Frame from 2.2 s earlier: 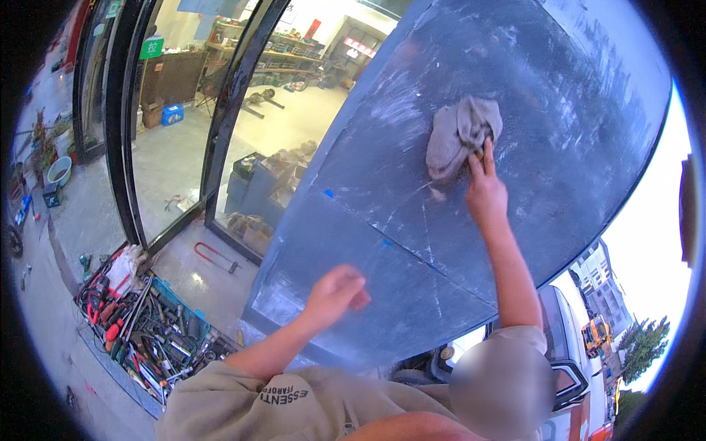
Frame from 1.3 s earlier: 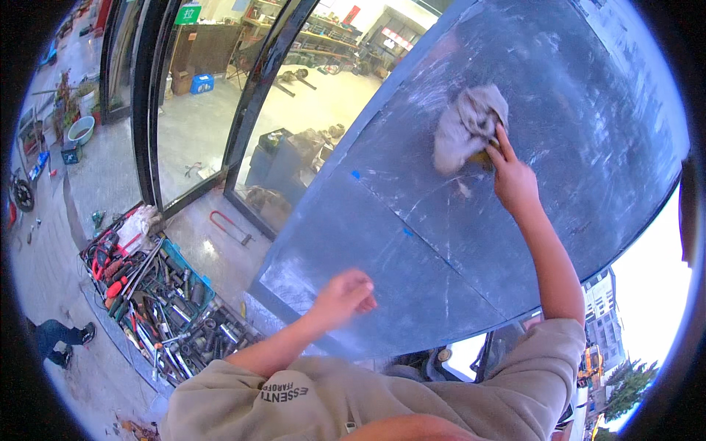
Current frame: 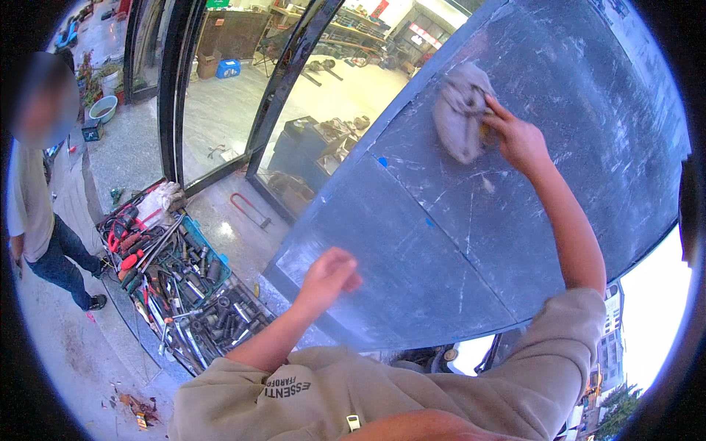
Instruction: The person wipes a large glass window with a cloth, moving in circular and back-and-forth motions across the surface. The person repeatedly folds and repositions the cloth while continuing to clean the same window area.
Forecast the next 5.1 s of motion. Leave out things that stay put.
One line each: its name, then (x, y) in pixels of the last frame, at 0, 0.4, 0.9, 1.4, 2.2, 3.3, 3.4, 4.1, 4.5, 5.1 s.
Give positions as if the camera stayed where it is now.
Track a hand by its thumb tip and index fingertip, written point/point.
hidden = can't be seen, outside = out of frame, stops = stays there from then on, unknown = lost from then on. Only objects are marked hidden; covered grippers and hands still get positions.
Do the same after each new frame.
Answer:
grey cloth wrapped around a hand tool: (463, 110) (498, 124) (505, 109) (512, 100) (550, 150) (565, 133) (576, 127) (611, 144) (625, 154) (619, 158)
left hand: (353, 261)/(354, 263) (354, 264)/(355, 265) (364, 274)/(365, 276) (372, 279)/(372, 281) (390, 293)/(389, 297) (397, 295)/(396, 299) (399, 296)/(398, 299) (417, 288)/(416, 292) (422, 299)/(421, 303) (432, 313)/(431, 317)
right hand: (502, 134)/(485, 121) (534, 142)/(517, 129) (538, 134)/(524, 120) (547, 142)/(534, 123) (562, 190)/(565, 170) (572, 171)/(574, 151) (583, 159)/(586, 140) (610, 171)/(615, 156) (624, 181)/(627, 163) (621, 185)/(627, 165)

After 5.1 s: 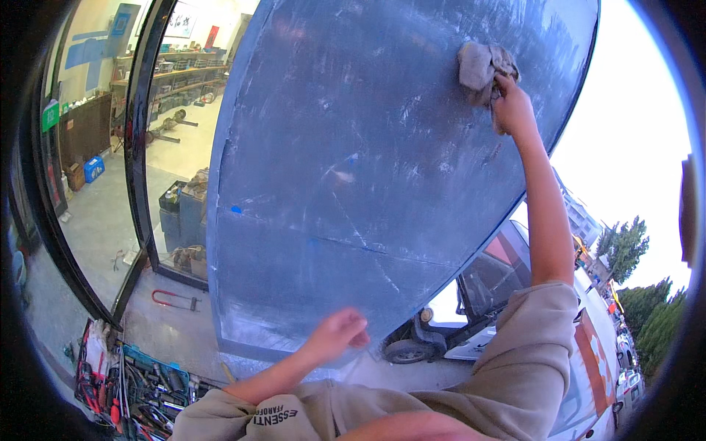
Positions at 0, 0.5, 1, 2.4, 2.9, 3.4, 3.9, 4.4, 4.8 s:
grey cloth wrapped around a hand tool: (485, 72) (483, 67) (474, 67) (489, 111) (478, 118) (521, 80) (529, 106) (522, 123) (517, 137)
left hand: (363, 322)/(366, 325) (355, 321)/(358, 324) (357, 324)/(358, 326) (369, 326)/(371, 329) (376, 327)/(377, 330) (382, 326)/(384, 328) (387, 324)/(387, 327) (417, 315)/(417, 318) (418, 320)/(417, 324)
right hand: (499, 97)/(497, 74) (494, 90)/(491, 70) (488, 88)/(486, 66) (508, 131)/(504, 109) (498, 145)/(492, 123) (524, 103)/(523, 85) (536, 128)/(535, 111) (527, 144)/(528, 125) (526, 157)/(529, 136)

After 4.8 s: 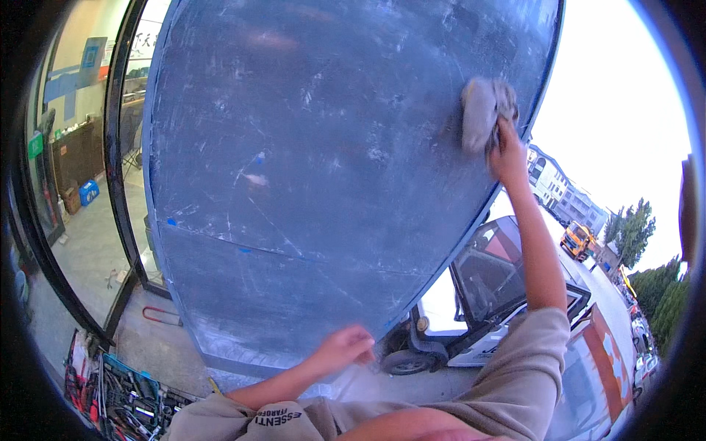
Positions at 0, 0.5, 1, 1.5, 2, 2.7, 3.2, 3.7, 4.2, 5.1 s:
grey cloth wrapped around a hand tool: (487, 112) (488, 129) (496, 84) (439, 156) (316, 260) (249, 248) (246, 254) (265, 255) (240, 263) (221, 279)
left hand: (371, 340)/(372, 343) (385, 350)/(385, 353) (377, 349)/(377, 353) (366, 353)/(366, 358) (326, 349)/(328, 351) (253, 267)/(249, 274) (256, 270)/(246, 276) (285, 267)/(271, 268) (266, 270)/(250, 269) (247, 283)/(243, 288)
right hand: (501, 136)/(501, 110) (500, 151)/(500, 124) (502, 114)/(509, 93) (442, 195)/(447, 171) (328, 287)/(322, 274) (250, 281)/(247, 270) (256, 291)/(249, 279) (292, 301)/(293, 282) (275, 293)/(274, 283) (258, 299)/(258, 290)

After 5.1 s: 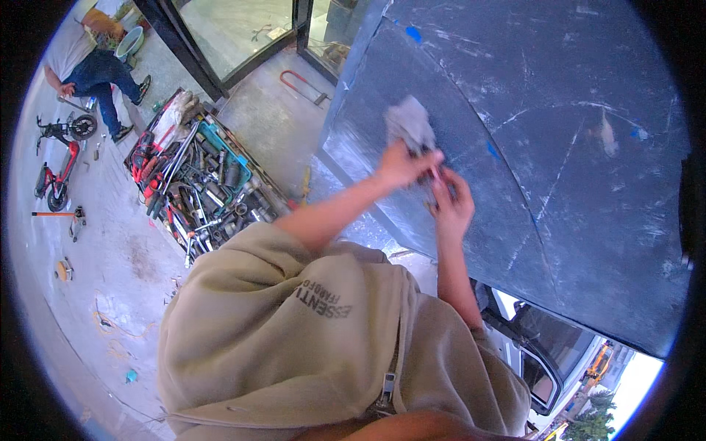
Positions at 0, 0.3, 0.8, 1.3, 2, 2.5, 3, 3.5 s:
grey cloth wrapped around a hand tool: (410, 126) (398, 108) (421, 90) (511, 219) (498, 142) (508, 148) (518, 153) (514, 144)
left hand: (438, 156)/(426, 150) (431, 143)/(416, 141) (453, 134)/(435, 147) (515, 265)/(485, 257) (510, 193)/(485, 172) (519, 199)/(497, 186) (526, 205)/(504, 176) (523, 198)/(500, 168)
right hand: (437, 183)/(443, 172) (428, 172)/(432, 162) (450, 170)/(453, 158) (500, 282)/(504, 274) (501, 229)/(504, 217) (506, 237)/(510, 226) (513, 238)/(516, 228) (507, 232)/(511, 219)

